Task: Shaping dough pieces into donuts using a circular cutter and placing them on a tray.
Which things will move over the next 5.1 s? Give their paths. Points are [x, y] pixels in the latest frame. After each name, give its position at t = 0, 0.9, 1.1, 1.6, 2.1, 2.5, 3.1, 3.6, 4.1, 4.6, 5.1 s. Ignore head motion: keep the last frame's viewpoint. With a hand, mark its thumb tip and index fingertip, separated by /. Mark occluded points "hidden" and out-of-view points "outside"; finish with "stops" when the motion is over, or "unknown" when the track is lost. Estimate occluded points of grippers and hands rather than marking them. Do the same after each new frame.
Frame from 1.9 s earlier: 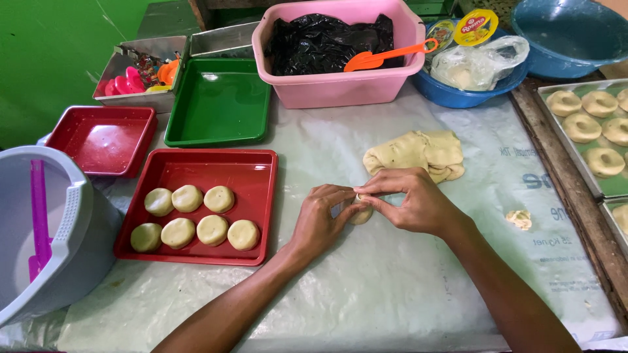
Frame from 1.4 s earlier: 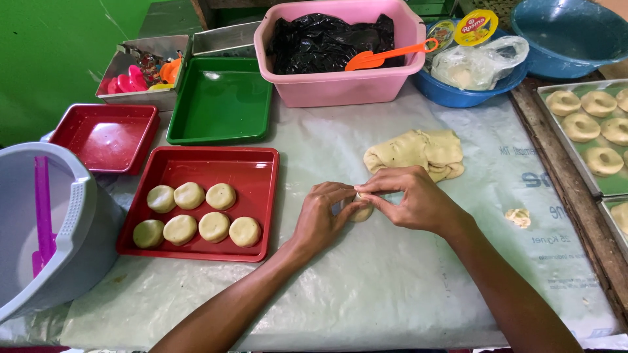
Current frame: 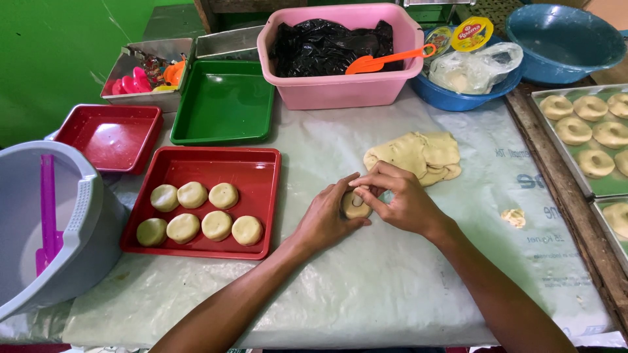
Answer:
white cylindrical dough cutter: [357, 197] [360, 195] [358, 195] [358, 194] [359, 195] [362, 192] [379, 201] [380, 213] [389, 224] stops
left hand: [365, 227]/[358, 175] [365, 227]/[356, 173] [365, 227]/[355, 173] [365, 227]/[356, 172] [365, 228]/[355, 172] [365, 226]/[355, 173] [363, 223]/[354, 207] [358, 224]/[355, 206] [353, 207]/[341, 186] [352, 206]/[344, 199] [345, 203]/[343, 198]
right hand: [358, 191]/[353, 185] [357, 199]/[361, 188] [354, 198]/[359, 188] [354, 198]/[360, 187] [356, 198]/[361, 187] [360, 191]/[362, 182] [384, 180]/[385, 185] [385, 193]/[389, 198] [368, 192]/[365, 188] [360, 198]/[357, 195] [356, 214]/[353, 201]

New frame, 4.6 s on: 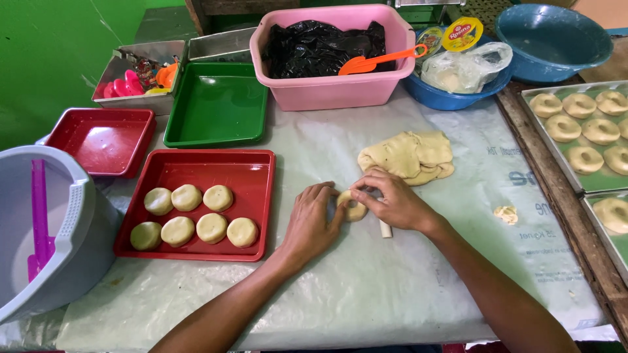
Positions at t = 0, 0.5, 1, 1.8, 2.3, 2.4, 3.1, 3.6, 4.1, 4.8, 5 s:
round dough piece: [351, 205] [351, 210] [363, 180] outside outside outside outside outside hidden hidden hidden
left hand: [346, 205]/[338, 198] [339, 202]/[337, 197] [322, 182]/[334, 184] [596, 271]/[602, 262] [613, 280]/outside [610, 281]/outside [596, 283]/[626, 260] [576, 286]/[591, 256] [404, 250]/[404, 230] [347, 250]/[353, 227] [344, 250]/[351, 230]
right hand: [354, 196]/[350, 193] [350, 212]/[347, 199] [364, 178]/[359, 162] outside outside outside outside outside [552, 174]/[547, 159] [216, 202]/[216, 196] [206, 207]/[206, 189]

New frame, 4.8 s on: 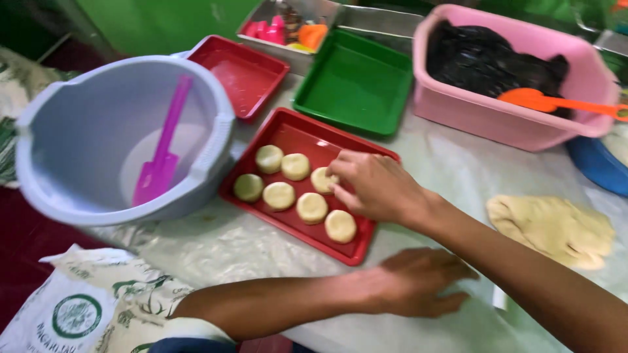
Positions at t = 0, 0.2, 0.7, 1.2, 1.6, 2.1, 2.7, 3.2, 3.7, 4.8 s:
round dough piece: [324, 179] [322, 180] [322, 183] [322, 187] [331, 196] [452, 209] [453, 237] [465, 238] hidden [456, 238]
white cylindrical dough cutter: [500, 296] [500, 296] [500, 296] [500, 296] [500, 296] [500, 296] [500, 296] [502, 288] [508, 275] [491, 230]
left hand: [457, 299]/[469, 276] [455, 298]/[464, 277] [448, 289]/[456, 266] [450, 288]/[456, 273] [454, 287]/[460, 270] [451, 261]/[444, 232] [449, 263]/[457, 215] [470, 300]/[474, 238] [475, 307]/[477, 238] [453, 257]/[461, 209]
right hand: [336, 186]/[336, 178] [317, 183]/[319, 164] [324, 196]/[317, 170] [323, 196]/[323, 181] [333, 202]/[336, 194] [468, 217]/[461, 186] [468, 239]/[460, 216] [493, 266]/[515, 271] [498, 269]/[501, 250] [490, 230]/[493, 209]

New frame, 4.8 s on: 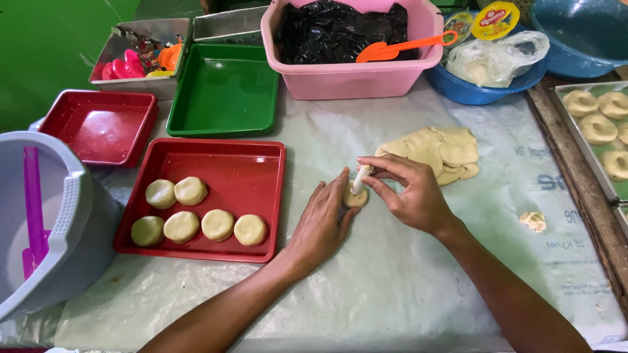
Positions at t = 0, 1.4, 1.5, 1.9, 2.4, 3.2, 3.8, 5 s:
white cylindrical dough cutter: [360, 178] [360, 187] [360, 187] [360, 188] [360, 187] [357, 187] [355, 191] [360, 186]
left hand: [357, 212]/[346, 168] [333, 200]/[350, 176] [336, 200]/[352, 176] [356, 198]/[355, 187] [359, 195]/[358, 185] [358, 199]/[360, 187] [362, 219]/[351, 165] [365, 218]/[349, 163]
right hand: [363, 179]/[358, 160] [359, 187]/[352, 177] [358, 189]/[352, 177] [359, 190]/[352, 181] [357, 184]/[353, 180] [353, 188]/[350, 179] [348, 194]/[356, 185] [350, 189]/[359, 179]

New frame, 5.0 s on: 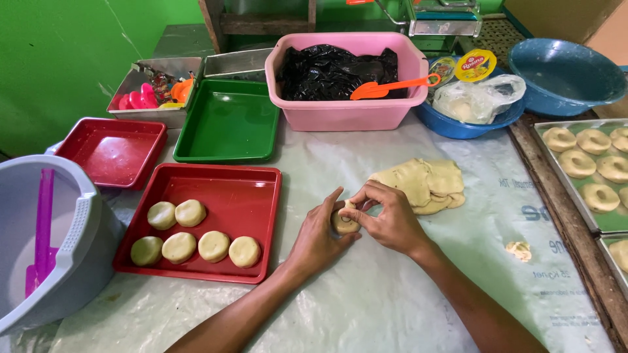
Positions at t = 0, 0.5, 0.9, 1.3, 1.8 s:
left hand: [356, 241]/[341, 188] [356, 242]/[342, 189] [354, 243]/[342, 191] [363, 238]/[343, 188] [354, 229]/[354, 214]
right hand: [340, 211]/[348, 203] [341, 212]/[349, 205] [345, 210]/[343, 203] [365, 194]/[363, 188] [359, 215]/[354, 207]

